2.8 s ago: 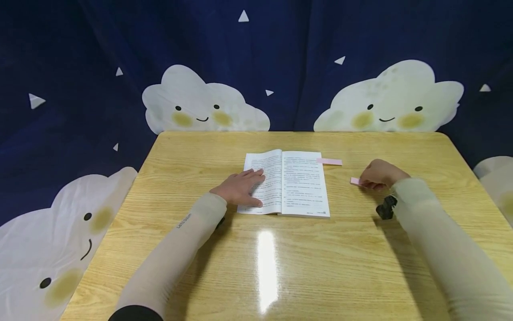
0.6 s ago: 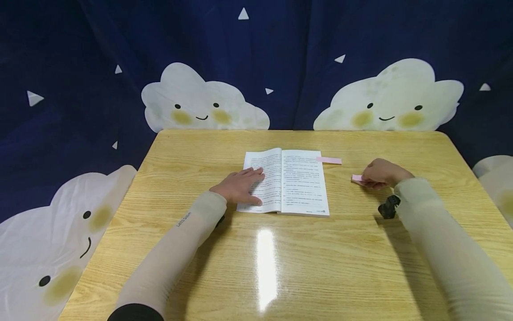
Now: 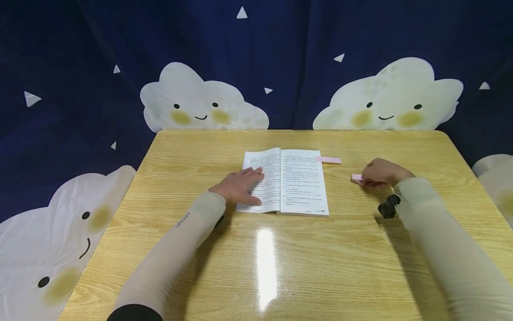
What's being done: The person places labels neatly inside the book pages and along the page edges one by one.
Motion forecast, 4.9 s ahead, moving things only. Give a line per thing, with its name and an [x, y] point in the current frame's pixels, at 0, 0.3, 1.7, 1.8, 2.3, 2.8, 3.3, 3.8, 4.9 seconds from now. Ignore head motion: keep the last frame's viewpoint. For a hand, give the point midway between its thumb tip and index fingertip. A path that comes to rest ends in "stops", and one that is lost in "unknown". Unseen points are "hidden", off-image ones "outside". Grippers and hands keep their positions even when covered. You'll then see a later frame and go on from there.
pink sticky label pad: [359, 179] [360, 180] [369, 186] [369, 186] hidden hidden hidden hidden hidden
pink sticky label strip: hidden [358, 177] [341, 175] [337, 176] [325, 177] [323, 179] [323, 179] [323, 178] hidden
right hand: [363, 180] [363, 180] [344, 176] [341, 176] [329, 179] [327, 180] stops

